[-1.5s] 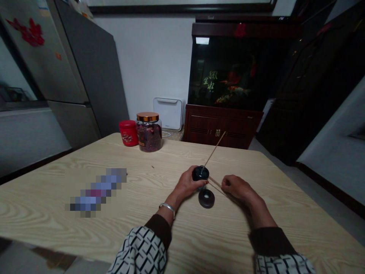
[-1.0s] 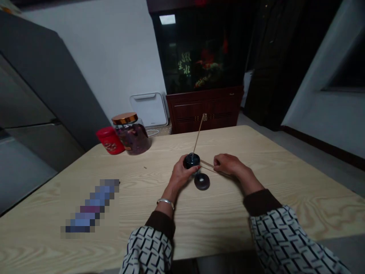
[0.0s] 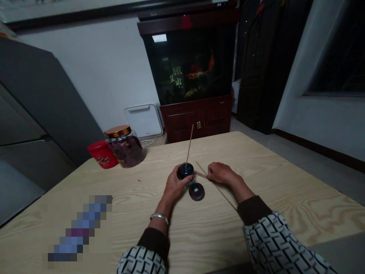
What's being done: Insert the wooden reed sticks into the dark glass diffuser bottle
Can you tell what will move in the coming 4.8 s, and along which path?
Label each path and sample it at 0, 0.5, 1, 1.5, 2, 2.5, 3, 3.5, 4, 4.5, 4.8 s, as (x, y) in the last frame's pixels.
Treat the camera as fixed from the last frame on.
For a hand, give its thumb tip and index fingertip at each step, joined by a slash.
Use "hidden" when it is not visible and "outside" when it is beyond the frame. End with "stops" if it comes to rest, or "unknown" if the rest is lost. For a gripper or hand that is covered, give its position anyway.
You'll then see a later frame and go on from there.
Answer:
wooden reed stick: (217, 186) (214, 178) (210, 133) (188, 144) hidden hidden hidden hidden hidden hidden hidden
wooden reed stick: hidden hidden hidden hidden hidden (215, 180) (209, 131) (185, 143) hidden hidden hidden
wooden reed stick: hidden hidden hidden hidden hidden hidden hidden hidden (219, 187) (222, 160) (220, 130)
right hand: (210, 176)/(211, 176) (211, 175)/(212, 175) (207, 135)/(209, 137) (188, 155)/(190, 157) (213, 180)/(213, 182) (213, 177)/(214, 180) (206, 134)/(209, 133) (188, 154)/(190, 155) (218, 182)/(217, 186) (224, 162)/(225, 163) (209, 142)/(214, 142)

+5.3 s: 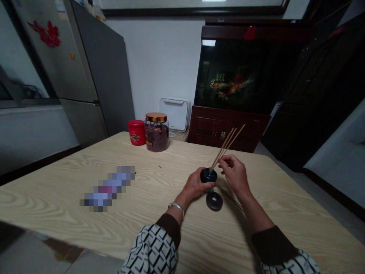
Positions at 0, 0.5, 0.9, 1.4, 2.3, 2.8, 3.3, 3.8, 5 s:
wooden reed stick: hidden hidden (241, 206) (257, 167) (217, 148) hidden hidden hidden hidden
wooden reed stick: hidden hidden hidden (244, 209) (244, 209) (243, 211) (245, 188) (243, 137) hidden
right hand: (219, 159)/(221, 161) (241, 202)/(238, 203) (241, 201)/(238, 204) (255, 171)/(255, 169) (222, 172)/(220, 172) (245, 206)/(243, 209) (245, 188)/(245, 186) (231, 149)/(234, 148) (214, 205)/(216, 189)

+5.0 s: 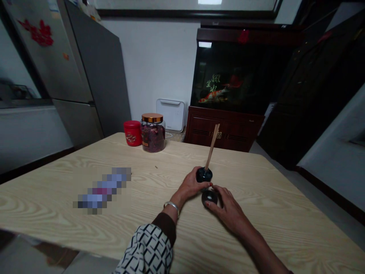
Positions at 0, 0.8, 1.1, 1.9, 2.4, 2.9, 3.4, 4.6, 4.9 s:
dark glass diffuser bottle: (204, 176) (204, 165) (205, 163) (205, 163) (205, 163) (205, 163) (204, 165) (201, 174) (200, 174)
bunch of wooden reed sticks: (212, 148) (213, 139) (213, 137) (213, 137) (213, 137) (213, 137) (213, 139) (236, 188) (241, 194)
left hand: (211, 184)/(205, 169) (191, 165)/(192, 166) (196, 171)/(195, 170) (237, 124)/(219, 55) (200, 172)/(194, 123) (194, 160)/(196, 151) (201, 175)/(196, 161) (206, 183)/(200, 167) (206, 183)/(200, 167)
right hand: (209, 203)/(211, 187) (201, 170)/(206, 162) unknown

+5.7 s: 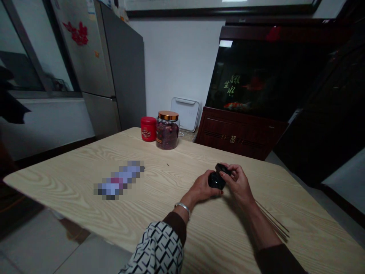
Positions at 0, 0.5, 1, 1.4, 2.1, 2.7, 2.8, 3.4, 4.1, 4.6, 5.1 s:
dark glass diffuser bottle: (216, 181) (217, 182) (217, 181) (217, 181) (225, 193) (252, 228) (252, 228) (252, 228) (219, 187) (217, 183) (216, 183)
round dark bottle lid: (223, 170) (221, 172) (221, 172) (220, 172) (221, 174) (258, 202) (258, 202) (258, 202) (225, 175) (221, 174) (220, 173)
right hand: (223, 173)/(228, 168) (217, 180)/(221, 159) (231, 164)/(233, 158) (233, 163)/(233, 159) (220, 179)/(220, 169) outside/(338, 133) outside (325, 147)/(303, 189) (231, 176)/(232, 172) (218, 182)/(213, 165) (216, 184)/(210, 160)

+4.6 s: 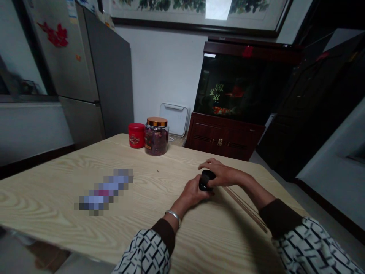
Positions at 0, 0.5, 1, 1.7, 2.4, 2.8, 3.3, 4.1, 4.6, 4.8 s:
round dark bottle lid: (208, 176) (207, 176) (210, 176) (219, 162) (216, 206) stops
wooden reed stick: hidden hidden hidden hidden hidden hidden (246, 157) (220, 159) stops
right hand: (206, 184)/(201, 168) (204, 186)/(198, 163) (214, 183)/(201, 175) (217, 172)/(215, 159) (238, 197)/(237, 195) (240, 200)/(240, 202) (239, 164)/(239, 165) (225, 191)/(224, 191) (233, 205)/(234, 208) (234, 194)/(235, 199)

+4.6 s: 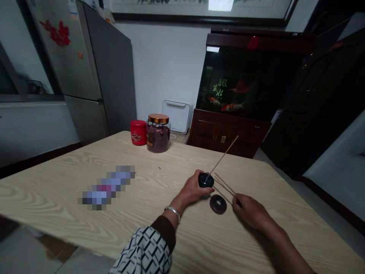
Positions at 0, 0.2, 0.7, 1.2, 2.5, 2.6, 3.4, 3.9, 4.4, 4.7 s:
wooden reed stick: hidden (235, 190) (243, 157) (214, 151) (209, 150) stops
wooden reed stick: hidden hidden hidden hidden (236, 184) (242, 175) (252, 156) (217, 154) stops
wooden reed stick: hidden hidden hidden hidden hidden hidden hidden hidden (240, 197) (242, 177)
right hand: (236, 203)/(236, 206) (237, 192)/(237, 196) (235, 160)/(235, 158) (216, 167)/(214, 166) (239, 183)/(238, 184) (243, 175)/(242, 175) (240, 159)/(242, 161) (233, 177)/(232, 178) (243, 194)/(239, 194) (247, 178)/(244, 179)

